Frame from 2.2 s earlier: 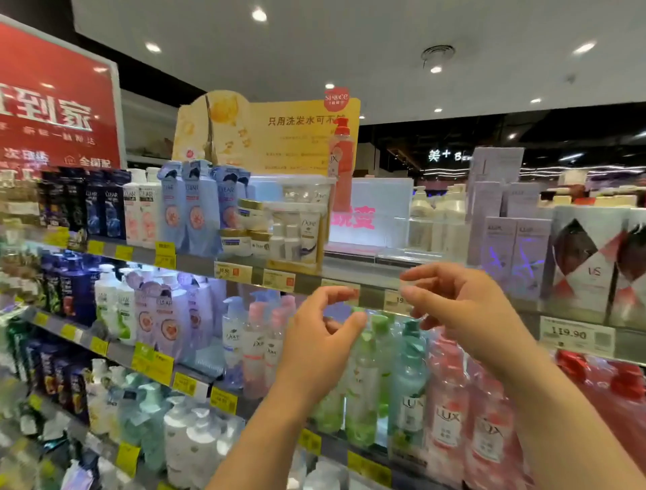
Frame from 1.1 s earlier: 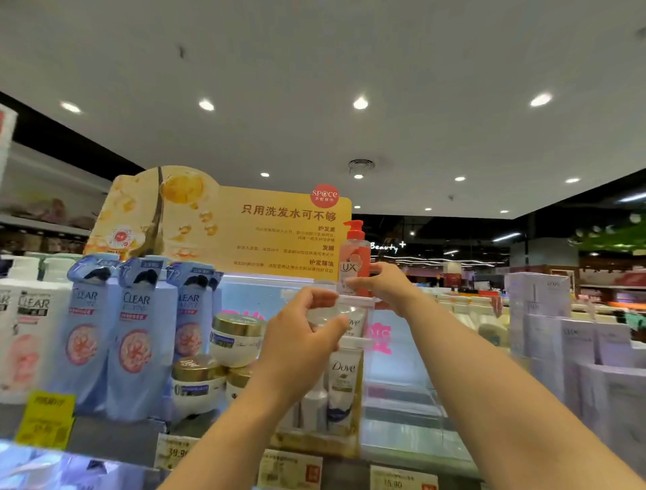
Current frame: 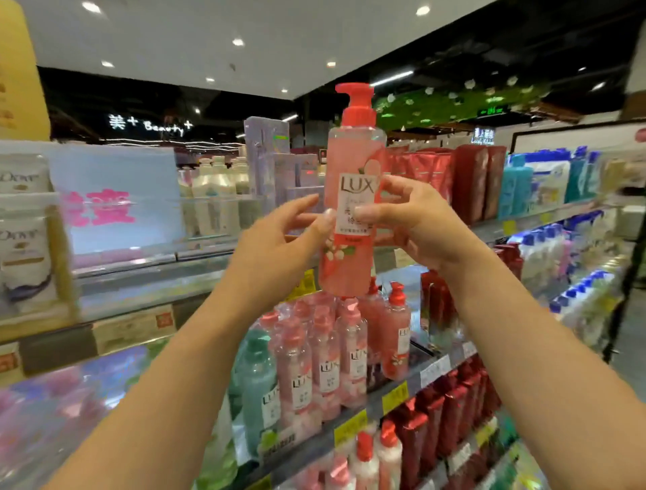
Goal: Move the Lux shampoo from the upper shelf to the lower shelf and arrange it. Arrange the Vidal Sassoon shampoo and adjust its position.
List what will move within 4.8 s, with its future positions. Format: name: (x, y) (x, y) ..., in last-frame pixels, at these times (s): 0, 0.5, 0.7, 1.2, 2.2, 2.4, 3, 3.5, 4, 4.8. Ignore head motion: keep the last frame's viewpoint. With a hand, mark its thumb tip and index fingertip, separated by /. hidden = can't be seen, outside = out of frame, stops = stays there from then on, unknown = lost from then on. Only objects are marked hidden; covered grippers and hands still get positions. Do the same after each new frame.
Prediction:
pink Lux pump bottle: (352, 197) (406, 303) (401, 320) (380, 329) (372, 345) (373, 345) (365, 346) (354, 351) stops
left hand: (334, 209)/(320, 187) (431, 295)/(408, 272) (428, 317)/(399, 282) (415, 318)/(390, 287) (394, 321)/(379, 326) (396, 321)/(379, 322) (396, 312)/(377, 313) (482, 294)/(464, 293) (487, 286)/(449, 279) (487, 292)/(463, 271)
right hand: (351, 218)/(350, 193) (419, 315)/(408, 282) (419, 329)/(403, 296) (400, 335)/(388, 296) (399, 333)/(384, 300) (401, 334)/(388, 299) (405, 332)/(390, 300) (495, 325)/(477, 313) (523, 311)/(512, 304) (493, 270)/(484, 260)

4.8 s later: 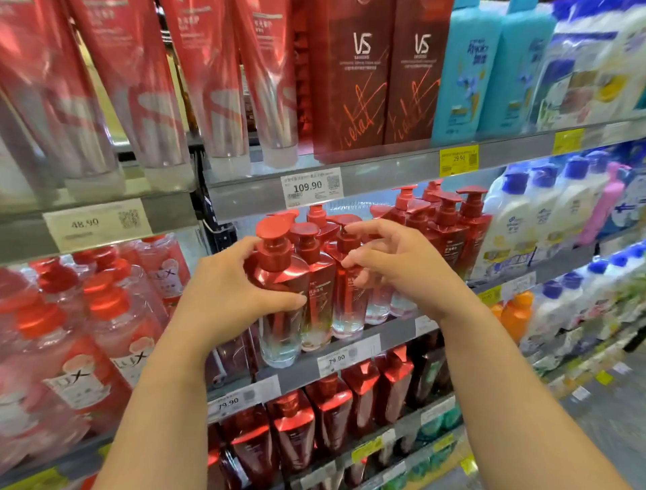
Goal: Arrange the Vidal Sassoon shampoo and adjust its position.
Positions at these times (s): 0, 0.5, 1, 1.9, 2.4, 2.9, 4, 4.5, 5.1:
red Vidal Sassoon pump bottle with green base: (280, 295) (391, 284) (460, 254) (488, 224) (476, 236) (474, 240) (468, 237) stops
red Vidal Sassoon pump bottle with yellow base: (468, 232) (468, 232) (470, 238) (570, 215) (584, 226) (576, 225) (302, 297) (260, 295) (271, 304)
left hand: (305, 306)/(285, 253) (434, 290)/(414, 243) (527, 244)/(471, 215) (548, 215)/(520, 192) (519, 234)/(482, 211) (498, 214)/(470, 178) (323, 305)/(281, 259) (275, 296)/(240, 262) (286, 285)/(226, 256)
right hand: (352, 255)/(347, 231) (482, 219)/(486, 208) (481, 239)/(467, 211) (571, 214)/(564, 163) (589, 226)/(567, 174) (579, 223)/(559, 173) (303, 298)/(278, 237) (302, 278)/(297, 251) (340, 288)/(336, 267)

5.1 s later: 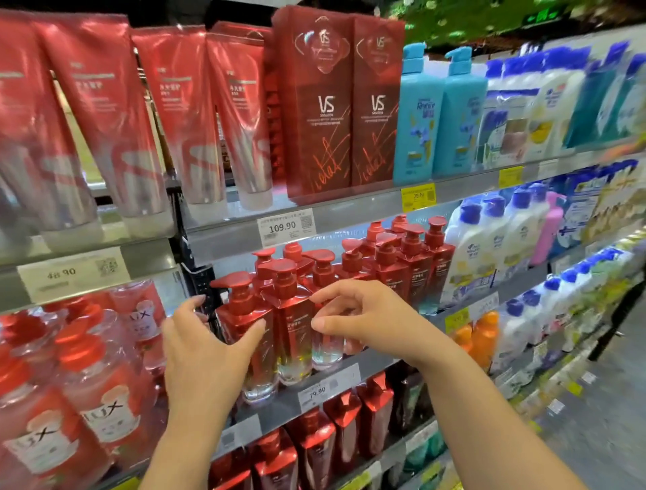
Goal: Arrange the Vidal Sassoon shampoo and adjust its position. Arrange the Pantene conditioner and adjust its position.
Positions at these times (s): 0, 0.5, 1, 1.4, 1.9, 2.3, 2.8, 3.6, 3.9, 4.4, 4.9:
gold Pantene tube with blue band: hidden hidden hidden hidden hidden hidden (645, 105) (645, 105) (645, 105) outside outside
left hand: (264, 322)/(203, 296) (442, 286)/(432, 275) outside outside outside outside outside outside outside outside outside
right hand: (315, 322)/(310, 302) (451, 287)/(444, 274) outside outside outside outside outside outside outside outside outside

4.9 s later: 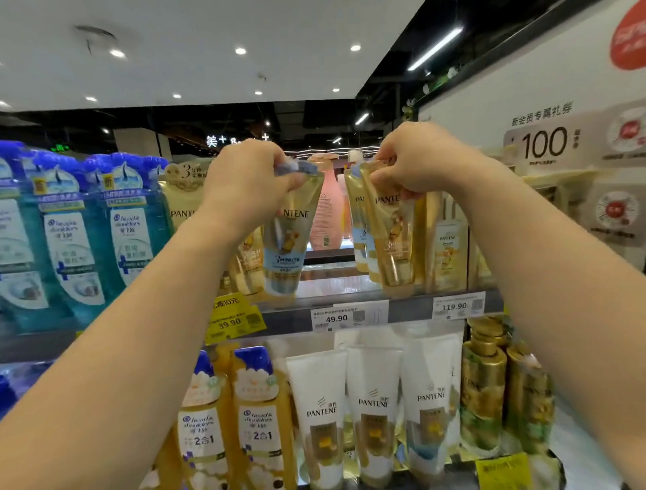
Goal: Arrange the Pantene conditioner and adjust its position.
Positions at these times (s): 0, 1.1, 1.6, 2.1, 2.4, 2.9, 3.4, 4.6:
gold Pantene tube with blue band: (291, 230) (377, 224) (383, 229) (389, 234) stops
gold Pantene conditioner tube: (392, 224) (406, 196) (383, 204) (323, 218) (280, 224) (283, 229) (283, 231) (284, 239)
left hand: (307, 172)/(292, 172) (386, 179)/(372, 193) (375, 192)/(369, 206) (283, 173)/(286, 192) (230, 176)/(218, 169) (236, 179)/(226, 163) (223, 178)/(219, 164) (358, 347)/(353, 332)
right hand: (373, 173)/(384, 175) (399, 112)/(403, 113) (370, 126)/(374, 126) (306, 147)/(312, 147) (261, 162)/(267, 159) (273, 177)/(263, 163) (277, 172)/(272, 164) (391, 300)/(387, 296)

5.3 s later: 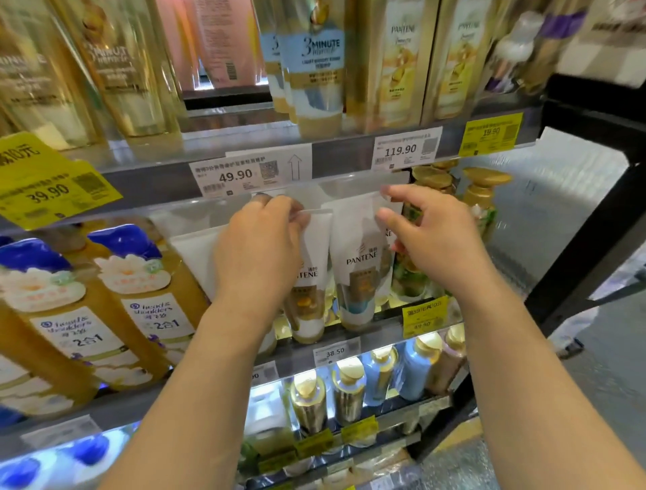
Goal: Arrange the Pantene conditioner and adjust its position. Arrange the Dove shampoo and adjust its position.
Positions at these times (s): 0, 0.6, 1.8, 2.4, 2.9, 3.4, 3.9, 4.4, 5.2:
white Pantene tube with blue accent: (360, 263) (365, 267) outside hidden hidden hidden hidden hidden hidden
right hand: (385, 205)/(384, 176) (387, 210)/(386, 179) outside unknown

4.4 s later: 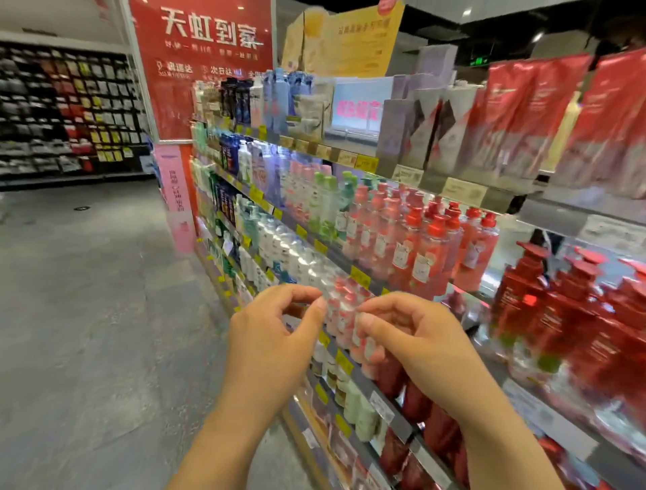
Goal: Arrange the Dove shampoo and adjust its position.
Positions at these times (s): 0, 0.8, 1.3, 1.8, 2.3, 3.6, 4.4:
left hand: (325, 299)/(328, 299) (204, 179)/(205, 178) (191, 159)/(192, 158) (209, 143)/(210, 143) (226, 145)/(226, 144) (285, 171)/(291, 166) (278, 171)/(291, 170)
right hand: (362, 317)/(357, 316) (222, 184)/(220, 184) (207, 164)/(204, 163) (221, 145)/(219, 144) (230, 149)/(229, 149) (284, 167)/(292, 160) (280, 171)/(294, 160)

